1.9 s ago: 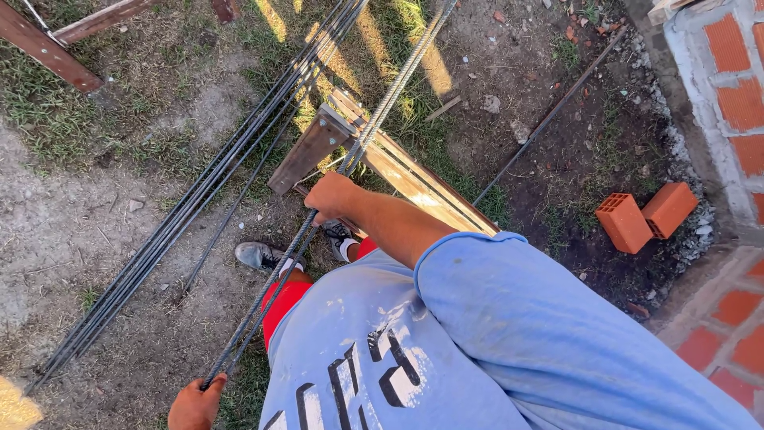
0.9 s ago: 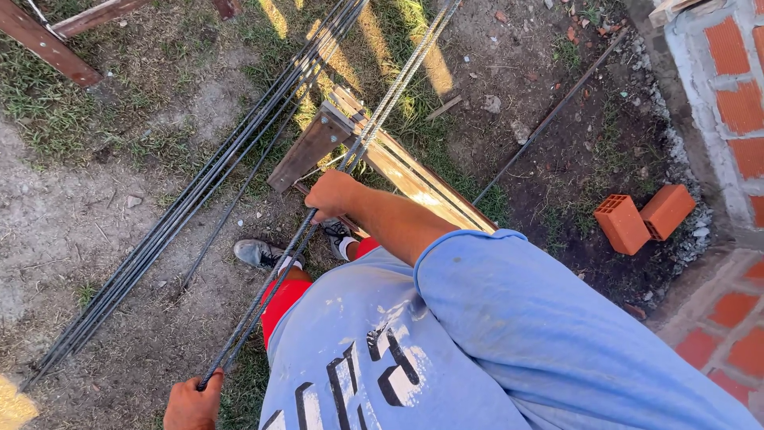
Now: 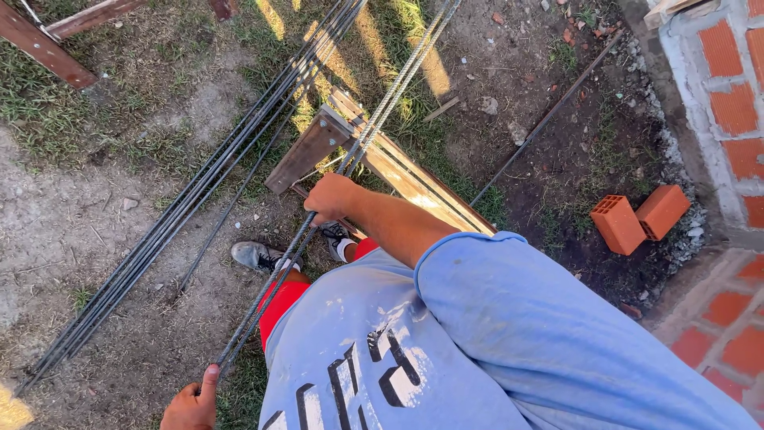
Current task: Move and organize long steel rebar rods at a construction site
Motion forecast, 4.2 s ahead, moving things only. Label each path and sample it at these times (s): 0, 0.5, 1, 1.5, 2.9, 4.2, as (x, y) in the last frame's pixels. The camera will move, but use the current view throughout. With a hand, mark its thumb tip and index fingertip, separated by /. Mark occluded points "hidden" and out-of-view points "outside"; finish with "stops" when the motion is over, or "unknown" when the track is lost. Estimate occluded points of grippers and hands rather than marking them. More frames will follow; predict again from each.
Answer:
pair of long steel rebar rods: (308, 226) (309, 225) (310, 226) (310, 226) (349, 171) (283, 286)
left hand: (215, 360)/(211, 394) (214, 360)/(205, 389) (214, 360)/(206, 388) (214, 359)/(207, 389) (266, 305)/(247, 320) (259, 324)/(240, 317)
right hand: (314, 226)/(323, 208) (314, 226)/(325, 208) (315, 227)/(325, 207) (314, 227)/(325, 210) (302, 243)/(317, 217) (308, 242)/(333, 220)

